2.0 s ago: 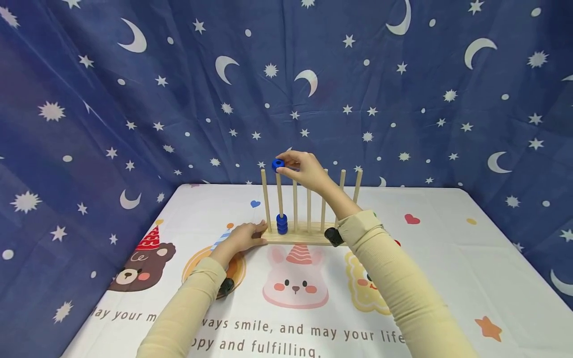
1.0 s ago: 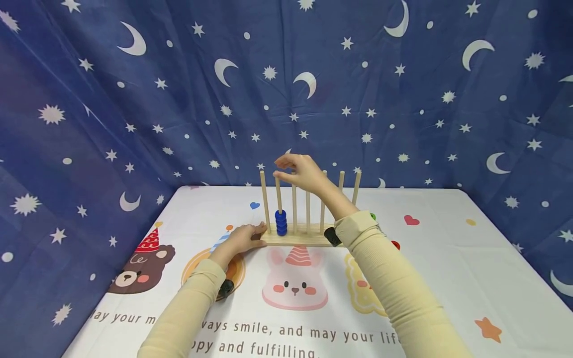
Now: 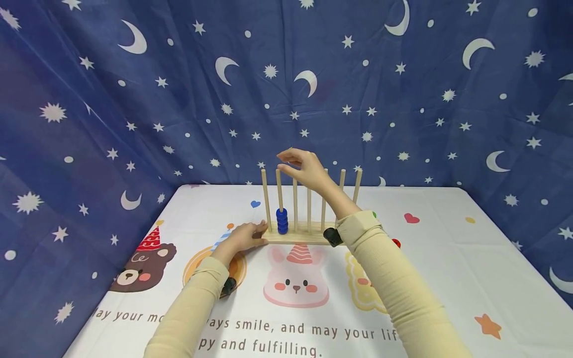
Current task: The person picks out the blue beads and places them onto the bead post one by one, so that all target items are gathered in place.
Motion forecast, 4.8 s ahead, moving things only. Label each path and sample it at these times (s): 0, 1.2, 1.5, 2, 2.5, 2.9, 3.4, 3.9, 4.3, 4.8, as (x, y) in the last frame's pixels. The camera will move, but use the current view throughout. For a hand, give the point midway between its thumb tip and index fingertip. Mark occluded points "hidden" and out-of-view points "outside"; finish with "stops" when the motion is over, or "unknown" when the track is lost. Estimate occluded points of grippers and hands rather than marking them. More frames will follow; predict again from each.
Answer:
right hand: (277, 163) (293, 166) (309, 174) (335, 196) (354, 215) (358, 229) (357, 236) (358, 244) stops

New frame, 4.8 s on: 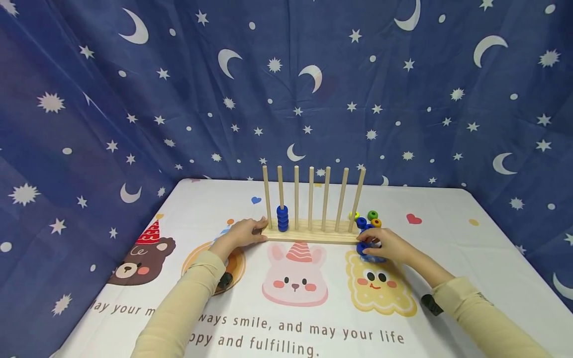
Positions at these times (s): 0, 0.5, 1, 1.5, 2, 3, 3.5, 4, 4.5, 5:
blue bead: (362, 248) (362, 248) (362, 248) (360, 248) (360, 249) (351, 251) (345, 249) (336, 247) (329, 244) (322, 236)
right hand: (360, 246) (360, 249) (360, 247) (359, 247) (358, 250) (348, 252) (342, 250) (333, 247) (326, 244) (319, 236)

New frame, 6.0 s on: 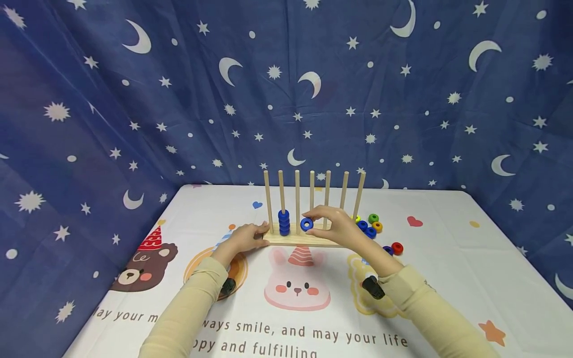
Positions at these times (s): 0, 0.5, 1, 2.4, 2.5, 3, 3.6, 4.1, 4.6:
blue bead: (306, 225) (300, 217) (297, 209) (280, 188) (280, 184) (280, 171) (281, 164) stops
right hand: (305, 225) (297, 218) (294, 210) (278, 189) (278, 186) (277, 173) (278, 165) stops

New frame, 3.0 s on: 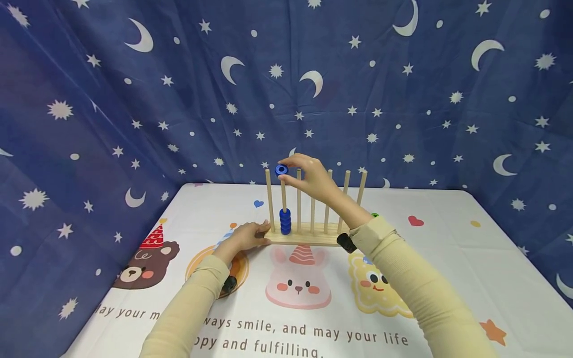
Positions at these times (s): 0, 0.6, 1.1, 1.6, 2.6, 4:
blue bead: (281, 170) (283, 163) (282, 162) (282, 163) (284, 207) (284, 207)
right hand: (278, 172) (280, 164) (279, 164) (280, 163) (280, 165) (285, 161)

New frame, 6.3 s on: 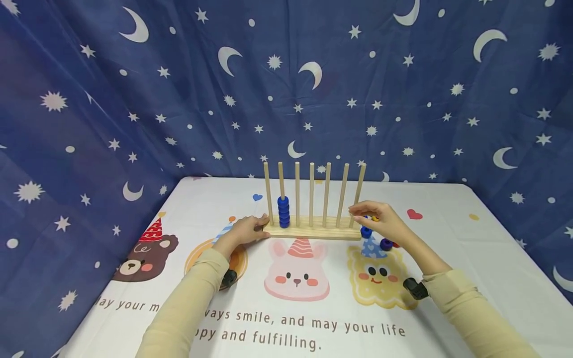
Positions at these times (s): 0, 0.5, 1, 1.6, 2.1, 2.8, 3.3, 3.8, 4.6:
right hand: (351, 214) (360, 219) (365, 224) stops

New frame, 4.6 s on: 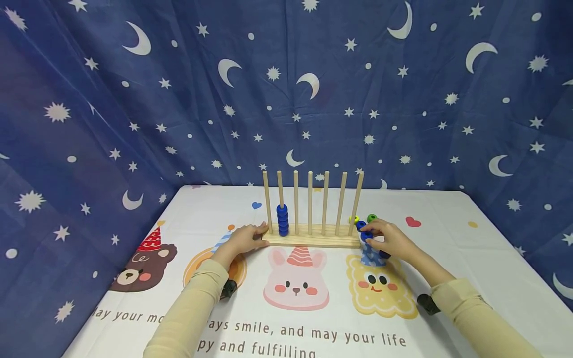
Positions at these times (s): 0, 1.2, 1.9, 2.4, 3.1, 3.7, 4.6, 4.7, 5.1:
blue bead: (365, 236) (354, 234) (343, 233) (330, 233) (314, 229) (303, 220) (295, 193) (293, 190) (289, 182)
right hand: (363, 235) (350, 234) (341, 233) (328, 234) (311, 230) (300, 220) (293, 193) (291, 191) (287, 183)

